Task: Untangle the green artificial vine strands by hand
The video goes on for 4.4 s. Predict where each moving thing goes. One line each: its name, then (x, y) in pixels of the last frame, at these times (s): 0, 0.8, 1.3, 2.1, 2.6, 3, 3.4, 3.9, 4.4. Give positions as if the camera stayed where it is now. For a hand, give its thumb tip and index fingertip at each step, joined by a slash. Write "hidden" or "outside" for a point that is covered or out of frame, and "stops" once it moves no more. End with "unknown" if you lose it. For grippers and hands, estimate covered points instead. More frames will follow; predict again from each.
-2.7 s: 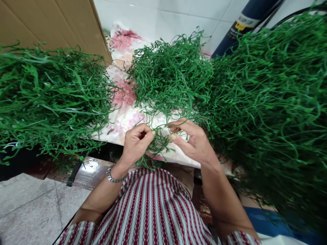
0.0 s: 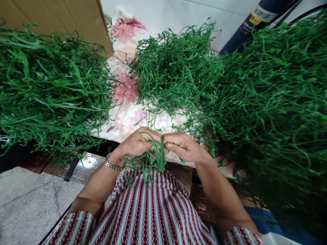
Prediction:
long green artificial vine stem: (156, 151) (164, 135) (161, 134) (149, 134) (157, 135) stops
bunch of thin green vine strands: (151, 160) (158, 155) (156, 158) (157, 155) (159, 157) (162, 157) (160, 158) stops
left hand: (164, 148)/(159, 155) (162, 138)/(163, 138) (161, 137)/(158, 140) (157, 134)/(157, 138) (164, 134)/(157, 140) (164, 133)/(161, 137) (164, 134)/(157, 142) (163, 135)/(156, 142) (163, 136)/(155, 144)
right hand: (165, 146)/(169, 154) (162, 142)/(166, 147) (158, 148)/(163, 149) (159, 143)/(161, 146) (163, 148)/(160, 149) (165, 146)/(165, 148) (162, 151)/(157, 152) stops

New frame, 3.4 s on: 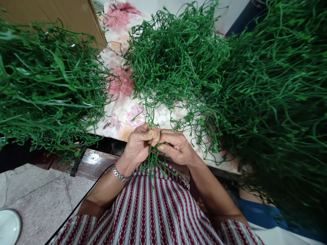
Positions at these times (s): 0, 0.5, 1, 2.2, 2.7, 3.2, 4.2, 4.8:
long green artificial vine stem: (151, 129) (151, 130) (152, 130) (148, 122) (136, 120) (127, 123) (146, 133) (136, 125)
bunch of thin green vine strands: (155, 155) (153, 155) (155, 157) (154, 151) (160, 144) (148, 148) (152, 151) (153, 158)
left hand: (158, 129)/(152, 138) (157, 130)/(151, 138) (158, 131)/(150, 140) (151, 121)/(145, 130) (144, 123)/(144, 129) (136, 123)/(137, 130) (150, 133)/(154, 136) (144, 129)/(143, 137)
right hand: (158, 147)/(153, 149) (157, 149)/(150, 149) (158, 149)/(151, 149) (164, 148)/(165, 152) (196, 130)/(198, 139) (199, 126)/(203, 132) (147, 146)/(157, 147) (151, 152)/(152, 154)

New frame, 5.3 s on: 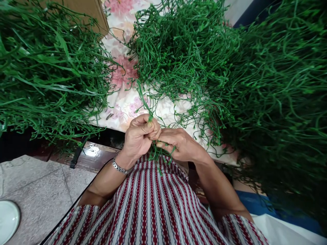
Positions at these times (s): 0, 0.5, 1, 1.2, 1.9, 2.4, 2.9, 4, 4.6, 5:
long green artificial vine stem: (150, 118) (145, 112) (150, 115) (156, 120) (159, 114) (145, 108) (137, 119) (142, 136) (157, 148) (148, 135)
bunch of thin green vine strands: (159, 150) (158, 147) (161, 149) (164, 151) (169, 145) (167, 138) (169, 134) (172, 136) (170, 135) (169, 134)
left hand: (159, 123)/(150, 129) (152, 113)/(148, 124) (158, 117)/(151, 124) (161, 124)/(155, 129) (160, 118)/(155, 124) (158, 111)/(154, 120) (141, 121)/(143, 104) (155, 130)/(161, 128) (160, 135)/(165, 133) (162, 132)/(163, 134)
right hand: (160, 143)/(159, 148) (158, 138)/(159, 141) (160, 145)/(166, 149) (163, 150)/(172, 154) (180, 140)/(180, 143) (172, 129)/(168, 127) (171, 135)/(169, 135) (176, 137)/(172, 130) (169, 137)/(166, 136) (162, 137)/(167, 138)

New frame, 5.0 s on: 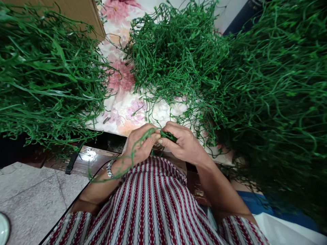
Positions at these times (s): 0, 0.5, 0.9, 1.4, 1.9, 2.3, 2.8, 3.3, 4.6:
long green artificial vine stem: (146, 137) (156, 127) (153, 133) (148, 123) (150, 126) (146, 132) (146, 126) (144, 129) (137, 113)
bunch of thin green vine strands: (166, 137) (164, 143) (164, 150) (168, 141) (165, 138) (165, 141) (165, 141) (163, 141) (160, 144)
left hand: (159, 135)/(160, 136) (162, 142)/(155, 148) (163, 148)/(158, 151) (159, 136)/(157, 138) (160, 133)/(159, 137) (159, 135)/(160, 139) (156, 133)/(155, 138) (157, 135)/(155, 139) (146, 118)/(144, 127)
right hand: (159, 140)/(163, 140) (160, 145)/(167, 148) (165, 150)/(171, 153) (177, 132)/(176, 139) (154, 141)/(162, 142) (158, 141)/(161, 145) (157, 144)/(160, 147) (156, 143)/(158, 145) (159, 144)/(161, 147)

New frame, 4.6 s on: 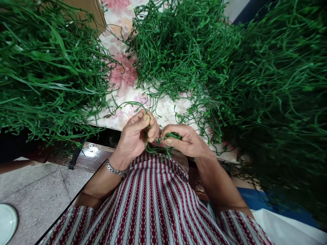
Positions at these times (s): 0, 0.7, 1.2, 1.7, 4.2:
long green artificial vine stem: (142, 109) (142, 116) (126, 95) (84, 32) hidden
bunch of thin green vine strands: (166, 141) (164, 136) (180, 144) (182, 135) hidden
left hand: (152, 114)/(149, 123) (158, 118)/(159, 128) (142, 103)/(142, 112) (97, 35)/(117, 63) (169, 142)/(171, 146)
right hand: (164, 141)/(166, 144) (154, 133)/(157, 130) (170, 145)/(170, 146) (186, 132)/(182, 132) unknown

